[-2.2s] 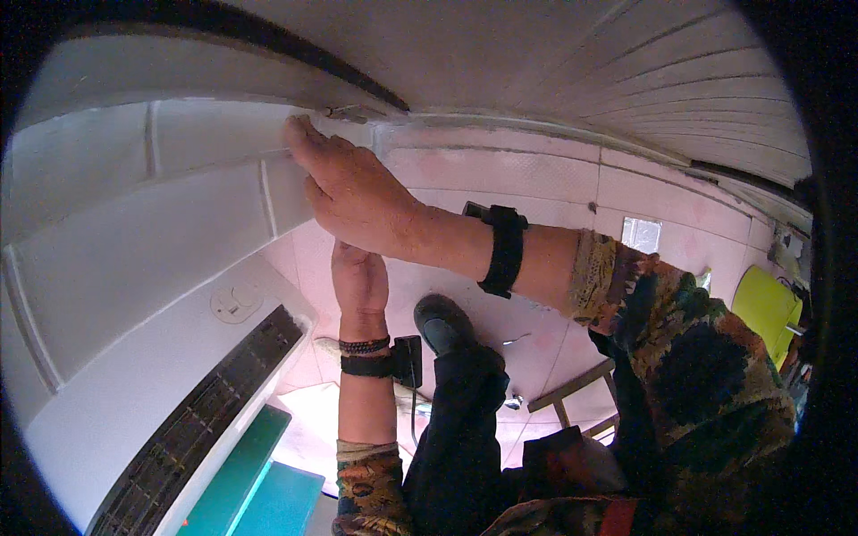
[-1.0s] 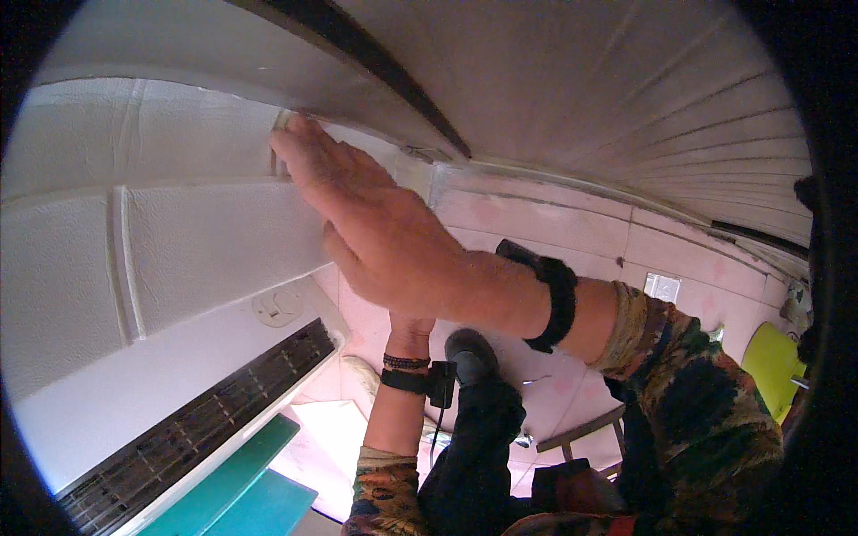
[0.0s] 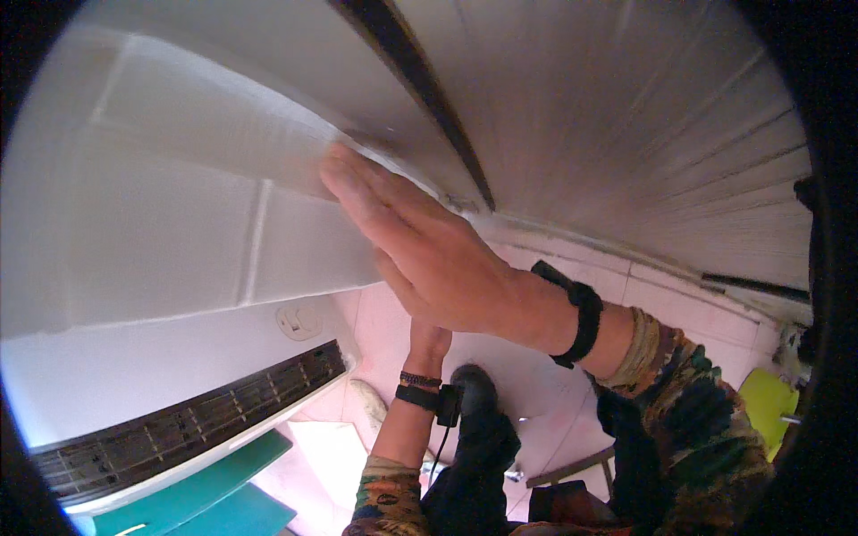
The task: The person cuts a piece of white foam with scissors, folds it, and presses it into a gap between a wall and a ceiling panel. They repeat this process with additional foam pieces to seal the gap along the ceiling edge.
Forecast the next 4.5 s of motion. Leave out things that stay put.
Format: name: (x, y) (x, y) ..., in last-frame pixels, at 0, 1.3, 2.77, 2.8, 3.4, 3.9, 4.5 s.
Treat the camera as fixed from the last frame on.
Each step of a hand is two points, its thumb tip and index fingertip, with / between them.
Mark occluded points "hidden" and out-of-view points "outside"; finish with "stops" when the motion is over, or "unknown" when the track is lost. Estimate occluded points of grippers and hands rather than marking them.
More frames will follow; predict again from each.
large white brick-pattern foam panel: (228, 214) (343, 200) (366, 181) (366, 182) (321, 141) (348, 155) (377, 171)
right hand: (385, 231)/(331, 163) (303, 298)/(276, 169) (362, 176)/(314, 67) (365, 177)/(313, 71) (330, 140)/(337, 49) (385, 80)/(356, 31) (345, 104)/(310, 68)

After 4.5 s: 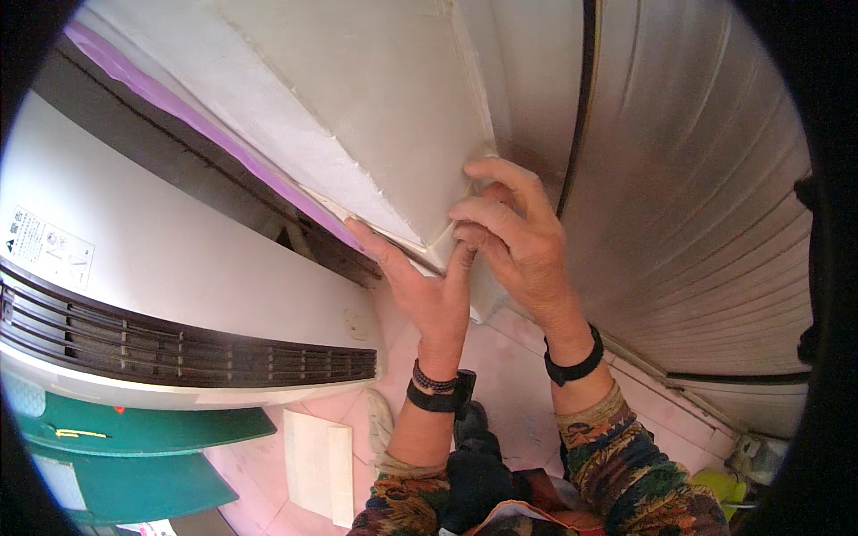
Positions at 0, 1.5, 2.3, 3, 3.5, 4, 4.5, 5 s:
large white brick-pattern foam panel: (442, 249) (436, 225) (446, 266) stops
left hand: (472, 239)/(355, 222) (436, 227)/(339, 215) (445, 420)/(405, 386) (541, 521)/(548, 509) (528, 488)/(544, 460) (536, 485)/(561, 456) (538, 485)/(567, 457) (534, 496)/(560, 471)
right hand: (467, 230)/(463, 211) (451, 238)/(468, 177) (745, 273)/(731, 210) outside (583, 527)/(600, 509) (586, 520)/(596, 504) (585, 520)/(597, 505) (584, 534)/(594, 516)

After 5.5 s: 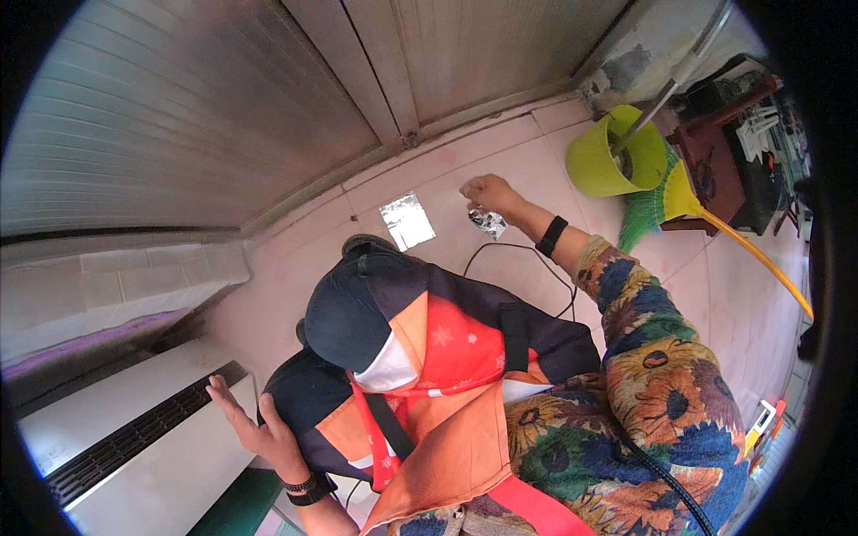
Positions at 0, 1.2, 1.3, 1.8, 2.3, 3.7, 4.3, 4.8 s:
small foil-backed white foam piece: (406, 221) (412, 218) (434, 216) (497, 229) (526, 178) (507, 221) (343, 320) outside
crumpled silver foil backing: (487, 221) (487, 221) (487, 221) (487, 221) (487, 221) hidden (409, 341) outside
left hand: (257, 397)/(208, 384) outside outside outside (295, 535)/outside (297, 535)/outside outside outside
right hand: (458, 194)/(457, 194) (436, 222)/(445, 208) (454, 220)/(454, 199) (512, 214)/(509, 207) (542, 188)/(549, 179) (519, 208)/(526, 203) (485, 291)/(504, 303) outside

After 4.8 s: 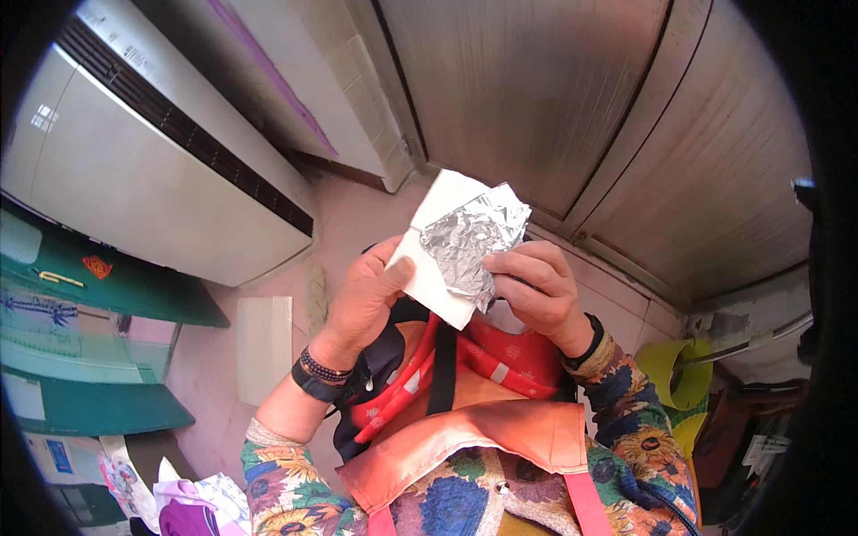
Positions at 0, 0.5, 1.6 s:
small foil-backed white foam piece: (440, 248) (394, 256) (415, 291)
crumpled silver foil backing: (475, 241) (465, 239) (305, 367)
left hand: (406, 259)/(420, 236) (369, 280)/(367, 257) (399, 308)/(399, 296)
right hand: (501, 284)/(500, 278) (496, 236)/(500, 225) (426, 325)/(417, 299)

